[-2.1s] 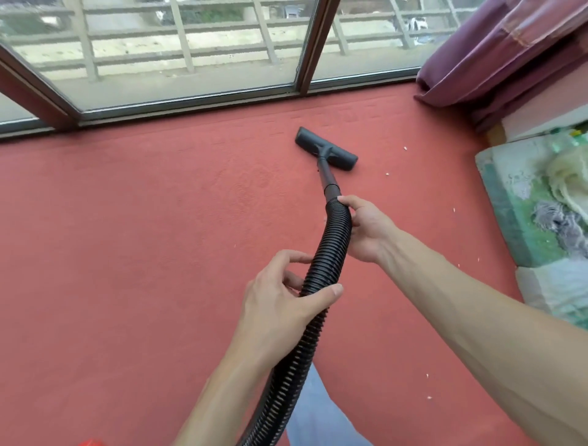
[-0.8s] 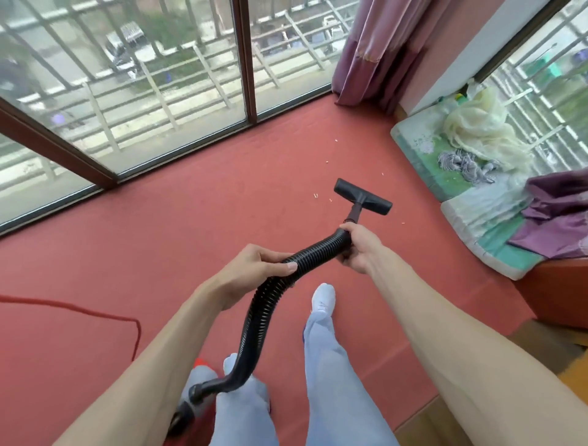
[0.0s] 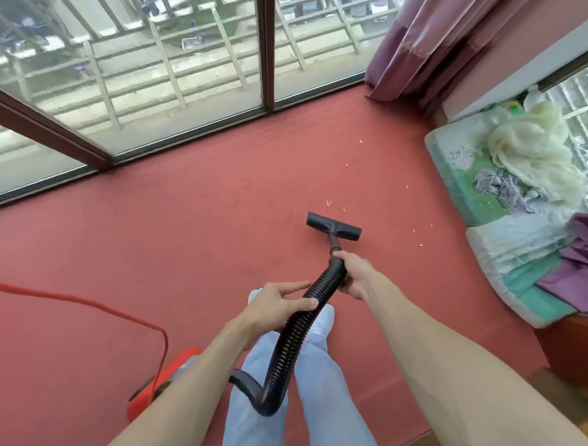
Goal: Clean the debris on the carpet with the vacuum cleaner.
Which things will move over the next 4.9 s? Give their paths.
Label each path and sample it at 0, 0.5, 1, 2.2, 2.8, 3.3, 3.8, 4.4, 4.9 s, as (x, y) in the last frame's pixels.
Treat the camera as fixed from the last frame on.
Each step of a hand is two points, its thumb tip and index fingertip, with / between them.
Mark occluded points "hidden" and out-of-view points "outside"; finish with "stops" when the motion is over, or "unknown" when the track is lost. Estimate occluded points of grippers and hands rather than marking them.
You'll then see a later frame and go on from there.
vacuum cleaner with black hose and floor nozzle: (334, 273) (321, 261) (315, 264) (334, 207) (347, 200) (358, 203) (371, 216) (392, 214) (366, 242)
left hand: (317, 302)/(319, 283) (312, 274)/(314, 266) (298, 277)/(305, 264) (328, 214)/(330, 205) (330, 214)/(336, 200) (342, 217)/(345, 205) (357, 223)/(359, 215) (381, 236)/(380, 220) (358, 267)/(361, 247)
right hand: (330, 255)/(332, 260) (322, 245)/(322, 253) (318, 252)/(318, 258) (339, 197)/(334, 203) (348, 193)/(345, 201) (361, 196)/(357, 199) (374, 209)/(376, 217) (393, 205)/(391, 213) (363, 224)/(356, 230)

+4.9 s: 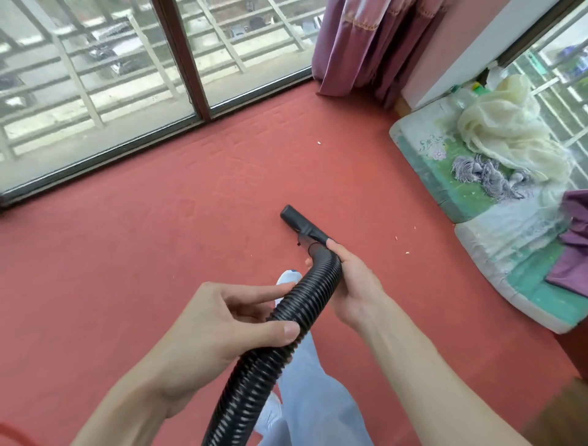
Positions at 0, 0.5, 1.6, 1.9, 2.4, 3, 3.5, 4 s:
vacuum cleaner with black hose and floor nozzle: (322, 273) (284, 198) (319, 147) (310, 147) (284, 163) (347, 264) (413, 282) (387, 269)
left hand: (299, 338)/(305, 289) (219, 282)/(252, 202) (308, 169)/(307, 159) (271, 166)/(281, 165) (254, 175)/(262, 177) (316, 253)/(318, 259) (378, 299)/(375, 294) (367, 281)/(362, 282)
right hand: (319, 242)/(312, 252) (284, 152)/(266, 181) (322, 137)/(313, 148) (313, 144)/(302, 155) (295, 147)/(289, 160) (364, 258)/(350, 265) (418, 265)/(404, 269) (400, 253)/(383, 259)

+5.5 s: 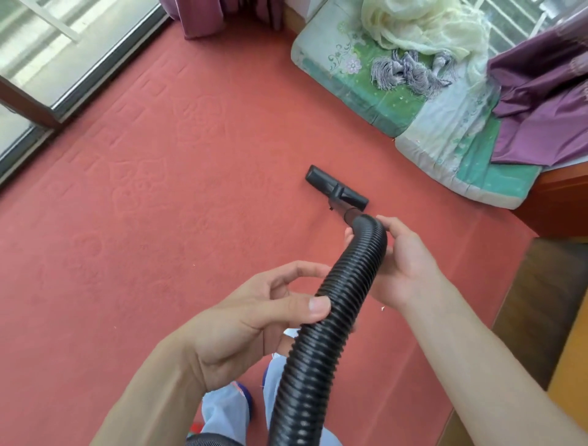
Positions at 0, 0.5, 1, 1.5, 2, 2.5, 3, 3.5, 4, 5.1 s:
vacuum cleaner with black hose and floor nozzle: (367, 246) (348, 217) (354, 176) (331, 169) (377, 207) (362, 197) (332, 203) (386, 213) (321, 209) (167, 135)
left hand: (335, 319)/(343, 289) (316, 255)/(328, 245) (331, 205)/(334, 192) (320, 197)/(318, 184) (349, 252)/(355, 227) (358, 241)/(356, 221) (344, 226)/(336, 217) (368, 260)/(373, 236) (306, 238)/(306, 220) (146, 168)/(144, 161)
right hand: (364, 217)/(350, 226) (359, 189)/(345, 197) (367, 164)/(354, 167) (342, 154)/(335, 157) (383, 178)/(367, 189) (362, 177)/(356, 185) (328, 187)/(330, 193) (382, 188)/(364, 200) (326, 182)/(319, 194) (174, 116)/(190, 133)

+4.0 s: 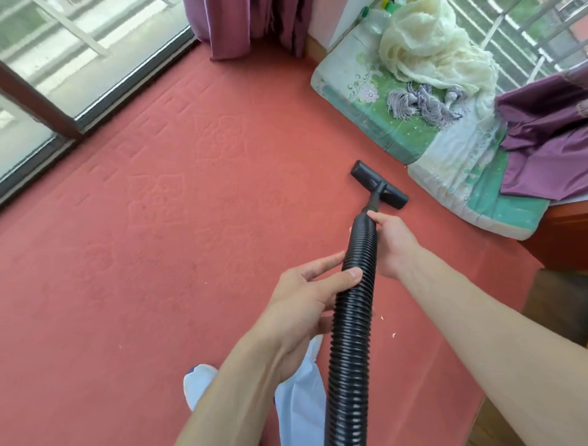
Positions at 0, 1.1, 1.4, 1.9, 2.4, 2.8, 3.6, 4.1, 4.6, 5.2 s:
vacuum cleaner with black hose and floor nozzle: (363, 241) (207, 159) (152, 173) (61, 371) hidden hidden hidden hidden outside outside
left hand: (364, 276)/(356, 255) (195, 194)/(190, 185) (124, 204)/(126, 193) outside unknown
right hand: (361, 212)/(353, 223) (211, 139)/(222, 155) (165, 145)/(170, 156) (93, 310)/(105, 312) unknown

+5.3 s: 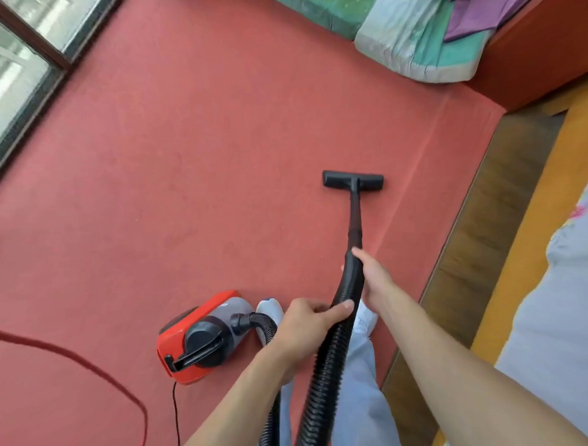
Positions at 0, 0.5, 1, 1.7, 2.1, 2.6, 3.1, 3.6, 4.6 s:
vacuum cleaner with black hose and floor nozzle: (352, 278) (380, 271) (371, 262) (447, 306) (463, 271) (503, 236) (493, 299) outside hidden
left hand: (355, 302)/(343, 328) (379, 306)/(379, 316) (382, 299)/(381, 310) (452, 333)/(431, 345) (473, 294)/(467, 307) (522, 262)/(505, 266) (516, 333)/(500, 345) outside unknown
right hand: (347, 249)/(344, 259) (377, 244)/(369, 251) (364, 238)/(357, 243) (443, 283)/(428, 285) (458, 248)/(447, 252) (496, 214)/(482, 219) (477, 269)/(463, 274) outside unknown

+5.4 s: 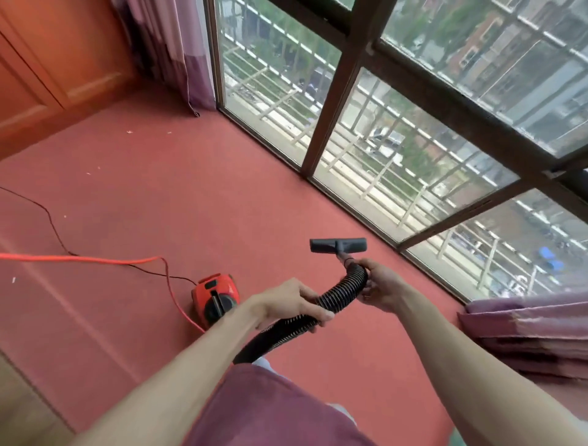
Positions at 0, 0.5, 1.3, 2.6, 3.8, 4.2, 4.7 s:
vacuum cleaner with black hose and floor nozzle: (347, 286) (347, 203) (309, 93) (238, 61) (136, 0) (144, 24) (177, 89)
left hand: (334, 318)/(329, 320) (346, 219)/(344, 222) (324, 100)/(318, 108) (253, 60)/(250, 67) outside/(153, 5) (157, 19)/(160, 29) (167, 74)/(176, 82)
right hand: (350, 262)/(351, 270) (340, 194)/(345, 199) (296, 87)/(302, 94) (226, 62)/(234, 62) outside/(124, 15) (134, 29)/(137, 32) (179, 99)/(179, 103)

